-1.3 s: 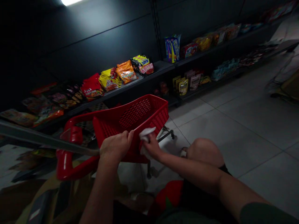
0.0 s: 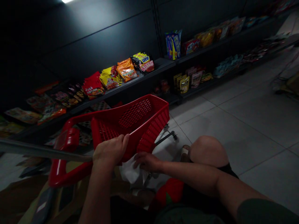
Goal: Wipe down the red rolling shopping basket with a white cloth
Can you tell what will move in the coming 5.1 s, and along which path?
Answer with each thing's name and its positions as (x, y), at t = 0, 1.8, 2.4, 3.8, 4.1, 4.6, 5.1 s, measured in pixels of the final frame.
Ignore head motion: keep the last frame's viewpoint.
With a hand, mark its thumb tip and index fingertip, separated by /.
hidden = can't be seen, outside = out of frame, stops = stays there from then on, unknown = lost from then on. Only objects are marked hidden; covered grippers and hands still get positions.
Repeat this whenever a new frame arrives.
red rolling shopping basket: (128, 128) (125, 129) (124, 130) (119, 133) (120, 132) stops
white cloth: (132, 171) (155, 128) (152, 138) hidden (143, 147) (138, 154) (143, 164)
left hand: (123, 141)/(126, 137) (127, 137)/(121, 142) stops
right hand: (142, 160)/(138, 161) (155, 129)/(155, 123) (152, 139)/(152, 135) unknown

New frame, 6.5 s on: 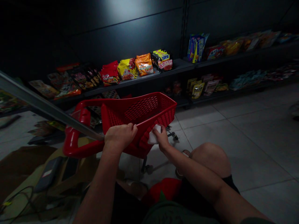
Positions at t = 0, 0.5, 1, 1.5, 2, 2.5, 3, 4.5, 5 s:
red rolling shopping basket: (134, 120) (133, 121) (135, 121) (133, 116) (130, 122) (127, 126) (127, 125) stops
white cloth: (154, 134) (153, 135) (160, 135) (160, 124) (158, 127) (161, 133) (162, 133) (170, 127) (172, 125)
left hand: (135, 127)/(130, 131) (134, 127)/(130, 131) (136, 129)/(131, 131) (150, 119)/(145, 121) (146, 126)/(140, 128) (144, 130)/(137, 132) (143, 131)/(137, 132) (143, 133)/(136, 135) (143, 135)/(135, 136)
right hand: (155, 130)/(158, 126) (155, 129)/(158, 125) (161, 129)/(164, 127) (161, 125)/(161, 119) (158, 127)/(158, 121) (162, 130)/(163, 125) (163, 131)/(164, 126) (171, 125)/(171, 121) unknown

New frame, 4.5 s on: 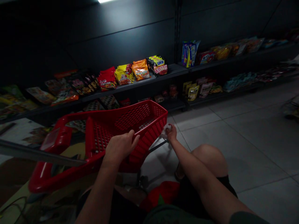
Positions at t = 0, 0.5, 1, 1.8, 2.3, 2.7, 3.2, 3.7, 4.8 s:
red rolling shopping basket: (120, 130) (120, 131) (121, 131) (124, 129) (123, 128) (117, 130) (118, 133) (121, 129) (124, 124)
white cloth: (166, 130) (168, 127) (170, 124) (171, 117) (135, 136) (155, 134) (144, 168) (146, 156) (129, 196)
left hand: (138, 137)/(131, 138) (138, 138)/(131, 139) (137, 139)/(130, 140) (127, 138)/(123, 140) (121, 137)/(118, 139) (115, 135)/(114, 137) (120, 143)/(117, 150) (116, 137)/(116, 140) (136, 144)/(132, 151)

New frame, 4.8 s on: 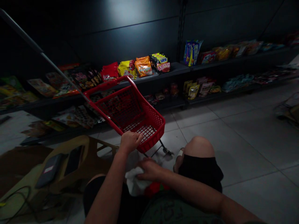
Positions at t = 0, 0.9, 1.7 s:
white cloth: (135, 181) (151, 157) (167, 134)
left hand: (142, 134)/(137, 141) (145, 132)/(141, 139) (147, 132)/(143, 138)
right hand: (138, 177)/(137, 172) (153, 148)/(156, 146) (167, 128)/(173, 127)

